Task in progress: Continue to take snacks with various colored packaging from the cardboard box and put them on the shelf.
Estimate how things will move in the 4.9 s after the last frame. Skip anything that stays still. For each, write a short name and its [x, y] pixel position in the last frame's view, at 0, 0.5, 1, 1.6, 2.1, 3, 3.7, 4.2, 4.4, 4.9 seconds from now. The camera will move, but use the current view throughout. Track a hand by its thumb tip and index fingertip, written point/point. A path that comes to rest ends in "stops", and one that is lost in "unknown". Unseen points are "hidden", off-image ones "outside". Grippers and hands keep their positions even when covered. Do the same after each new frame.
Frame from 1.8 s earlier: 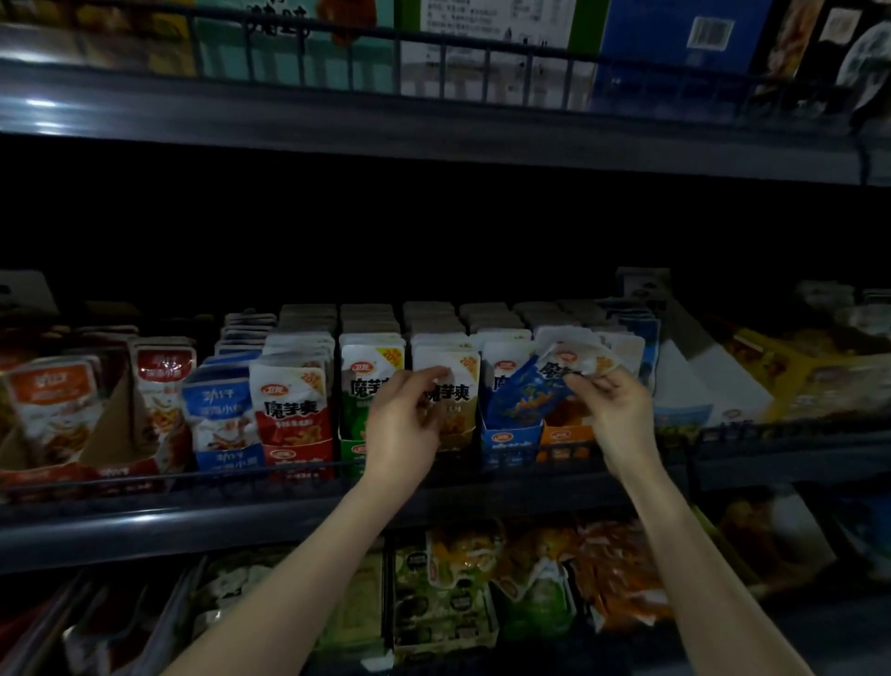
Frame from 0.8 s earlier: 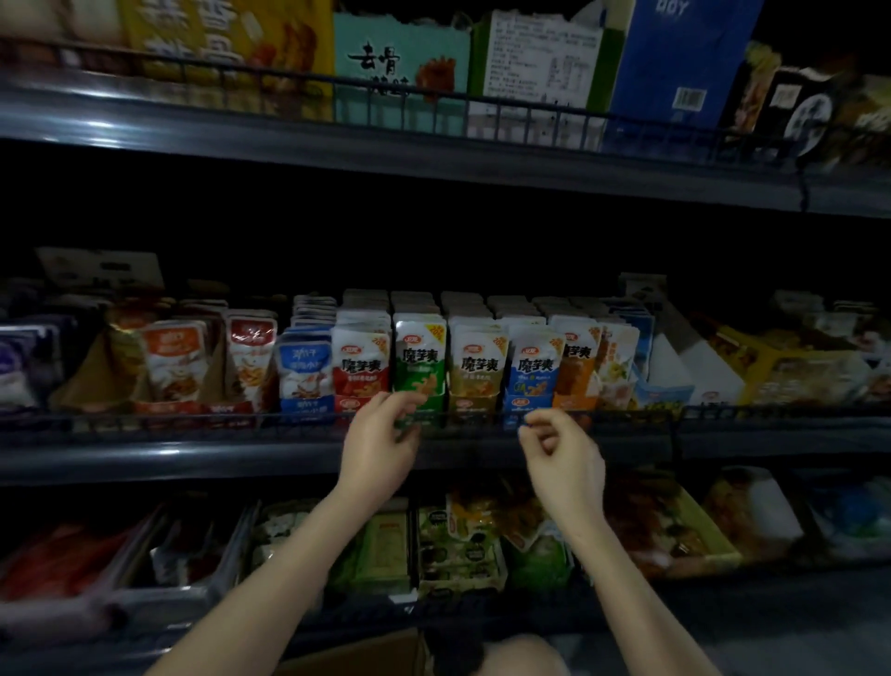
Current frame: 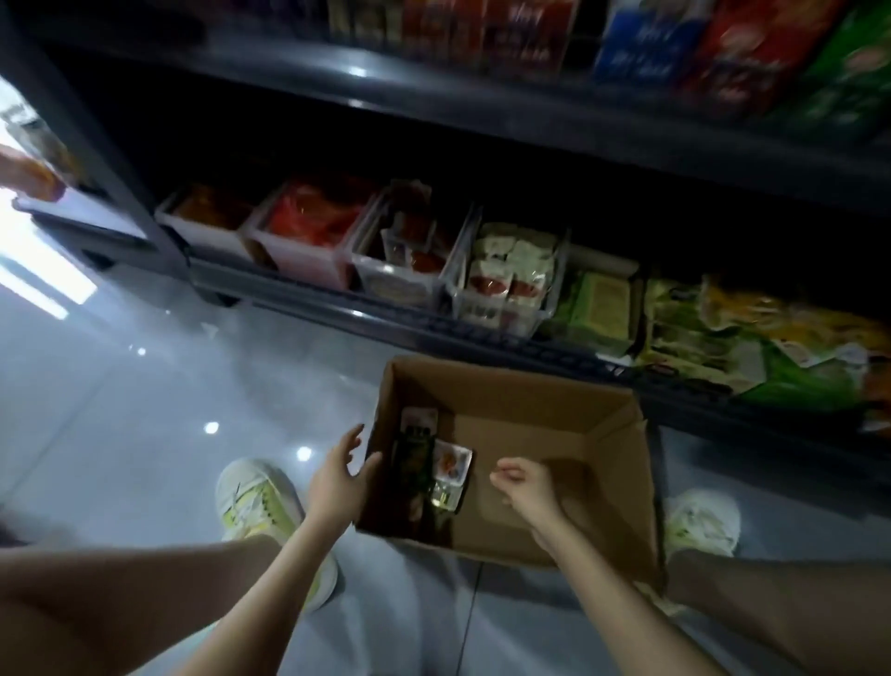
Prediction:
red and white fish snack packet: [451, 463] [452, 460] [484, 446] [369, 446] [333, 445] [361, 438] [557, 282] outside outside [745, 4]
shiny gold snack packet: [445, 495] [443, 491] [489, 485] [406, 444] [400, 443] [391, 441] hidden hidden hidden hidden
green and white konjac snack packet: [414, 450] [414, 450] [414, 450] [414, 450] [414, 450] [474, 420] [629, 300] outside outside outside
tan and white konjac snack packet: [411, 505] [411, 505] [411, 505] [411, 505] [411, 505] [470, 503] [603, 426] outside outside [874, 89]
left hand: [377, 453]/[366, 425] [369, 463]/[371, 432] [379, 448]/[375, 420] [381, 449]/[374, 436] [348, 438]/[335, 430] [372, 436]/[362, 421] [597, 327]/[579, 297] outside outside [803, 41]/[755, 25]
right hand: [492, 480]/[494, 470] [448, 480]/[451, 482] [506, 464]/[508, 453] [462, 430]/[461, 415] [429, 480]/[439, 476] [481, 471]/[482, 463] [628, 378]/[638, 330] outside outside outside

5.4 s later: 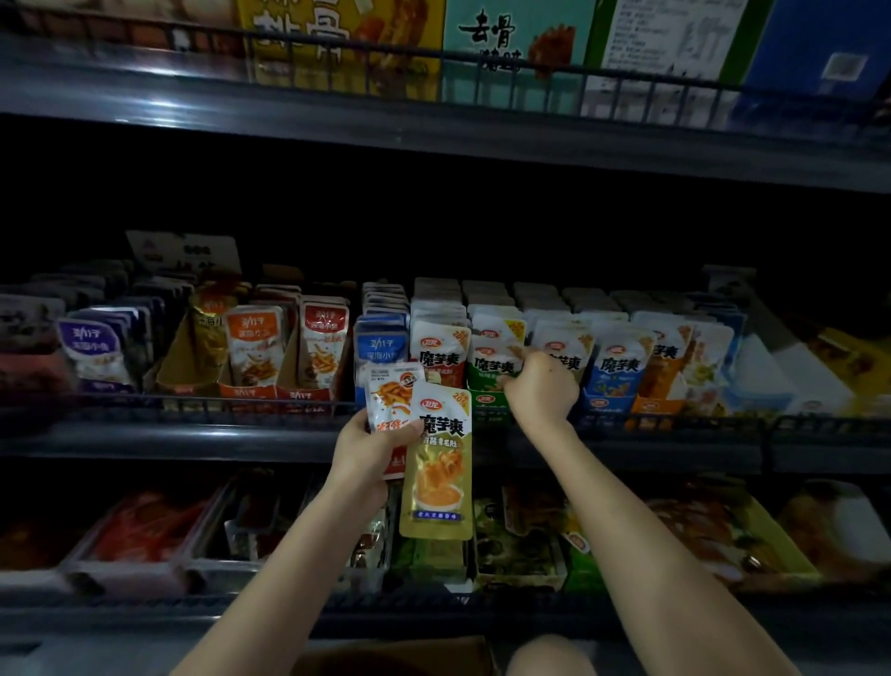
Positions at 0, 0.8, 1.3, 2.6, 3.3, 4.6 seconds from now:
red and white fish snack packet: [394, 411] [447, 460] [463, 435] [465, 432] stops
shiny gold snack packet: hidden [485, 472] [496, 447] [497, 443] stops
tan and white konjac snack packet: [439, 460] [586, 438] [598, 356] [576, 352] [566, 353] [564, 356]
left hand: [423, 426]/[407, 411] [473, 468]/[453, 445] [486, 440]/[466, 421] [487, 438]/[469, 418] [487, 438]/[468, 418] [485, 432]/[464, 413]
right hand: [506, 368]/[522, 347] [600, 430]/[611, 413] [608, 357]/[610, 344] [576, 354]/[582, 353] [563, 347]/[578, 360] [563, 349]/[580, 367]

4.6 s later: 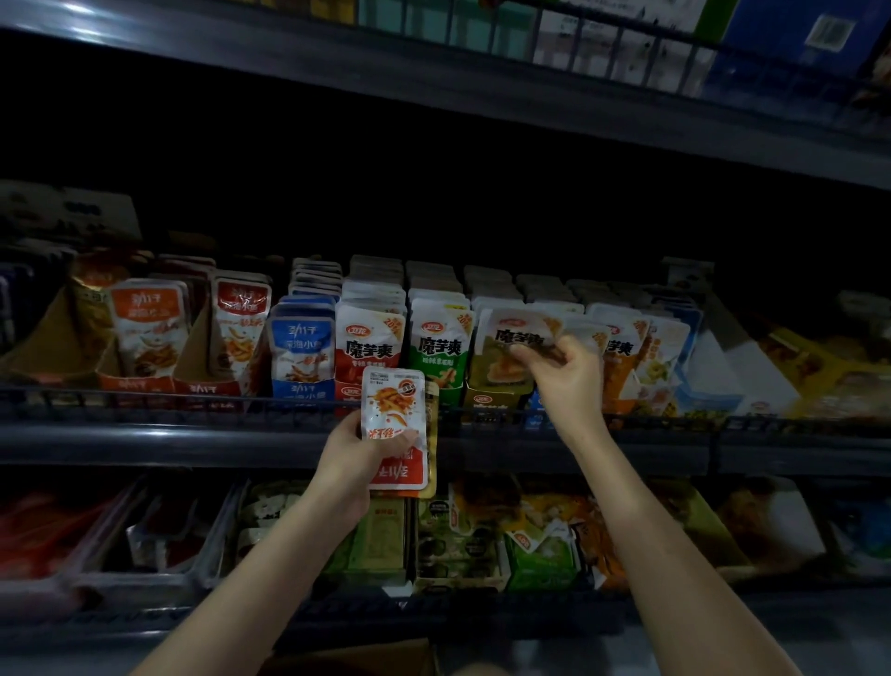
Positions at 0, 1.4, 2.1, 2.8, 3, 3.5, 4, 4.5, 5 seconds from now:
red and white fish snack packet: [394, 428] [391, 431] [389, 431] [368, 483] [326, 472] [146, 501] [201, 333] [214, 282] [238, 335]
shiny gold snack packet: [432, 440] [428, 444] [426, 445] [372, 546] [243, 483] [47, 530] [52, 435] [66, 401] [76, 402]
left hand: [419, 435]/[398, 412] [413, 440]/[395, 415] [411, 436]/[392, 413] [368, 508]/[370, 462] [275, 499]/[286, 464] [86, 490]/[75, 469] [7, 429]/outside [34, 397]/[3, 395] [50, 396]/[10, 399]
right hand: [510, 343]/[528, 363] [502, 336]/[512, 349] [511, 352]/[528, 354] [388, 439]/[390, 442] [358, 439]/[358, 442] [101, 522]/[124, 445] [177, 323]/[186, 294] [205, 254]/[229, 231] [251, 296]/[253, 293]

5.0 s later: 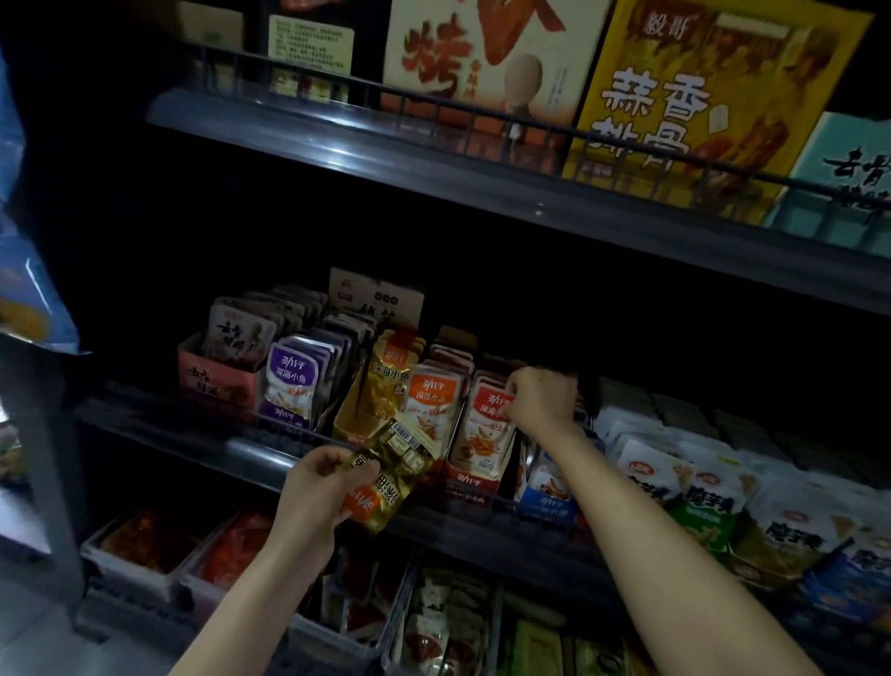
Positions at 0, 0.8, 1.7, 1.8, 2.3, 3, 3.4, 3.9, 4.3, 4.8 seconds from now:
shiny gold snack packet: [388, 471] [392, 467] [343, 556] [343, 563] [370, 370] [375, 388] [389, 383] stops
left hand: [380, 464]/[360, 461] [380, 465]/[363, 455] [341, 510]/[339, 469] [346, 517]/[342, 478] [284, 452]/[276, 450] [301, 434]/[292, 433] [298, 429]/[291, 427] [364, 434]/[367, 421] [406, 404]/[394, 366] [421, 399]/[413, 358]
right hand: [507, 398]/[509, 396] [441, 398]/[453, 380] [354, 497]/[361, 442] [348, 508]/[348, 447] [397, 338]/[406, 334] [400, 358]/[405, 360] [398, 352]/[418, 338] [540, 416]/[536, 411] [461, 404]/[481, 365] [446, 397]/[465, 370]

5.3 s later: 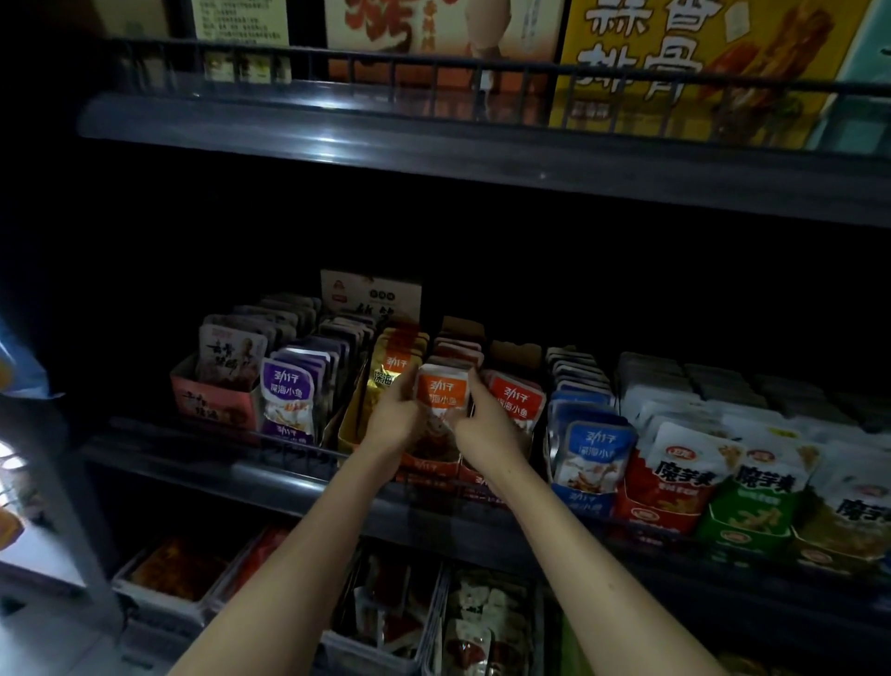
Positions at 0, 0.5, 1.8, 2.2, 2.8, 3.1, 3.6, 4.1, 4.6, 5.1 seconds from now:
left hand: [431, 409]/[411, 363] [410, 387]/[418, 357] [486, 443]/[498, 401] [480, 449]/[492, 408] [497, 451]/[497, 421] stops
right hand: [451, 403]/[471, 358] [481, 396]/[480, 361] [509, 385]/[513, 361] [501, 388]/[506, 358] [503, 385]/[505, 334] [501, 403]/[502, 339] [504, 426]/[501, 374] [497, 415]/[499, 345] [499, 411]/[501, 351] [497, 410]/[500, 330]

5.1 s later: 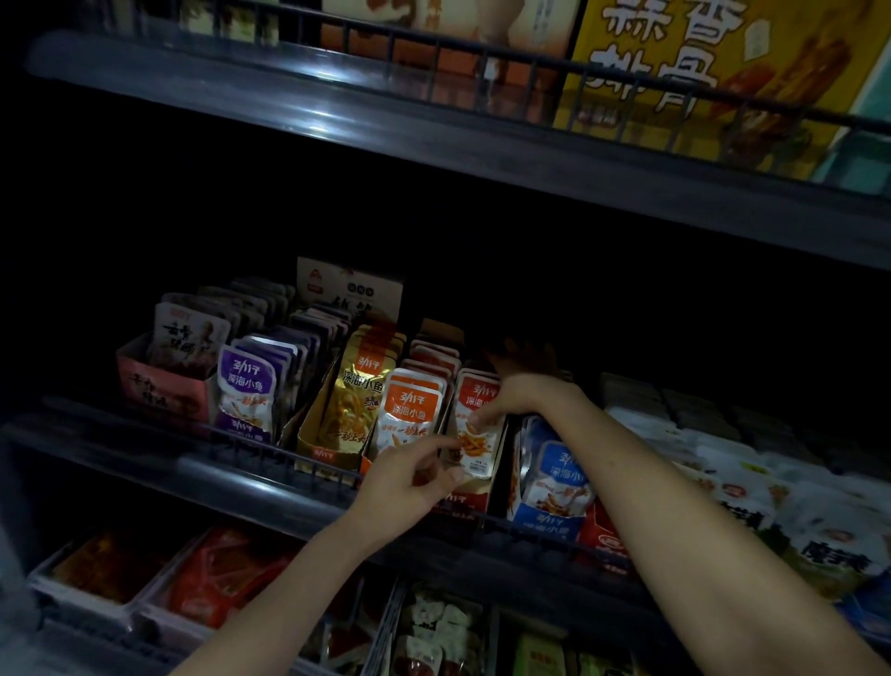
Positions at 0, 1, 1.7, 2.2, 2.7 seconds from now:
left hand: [461, 466]/[465, 438] [407, 429]/[417, 421] [601, 451]/[597, 399] [566, 417]/[536, 390] [563, 419]/[545, 394]
right hand: [470, 421]/[480, 338] [529, 413]/[542, 362] [685, 492]/[698, 441] [671, 468]/[662, 431] [680, 467]/[653, 426]

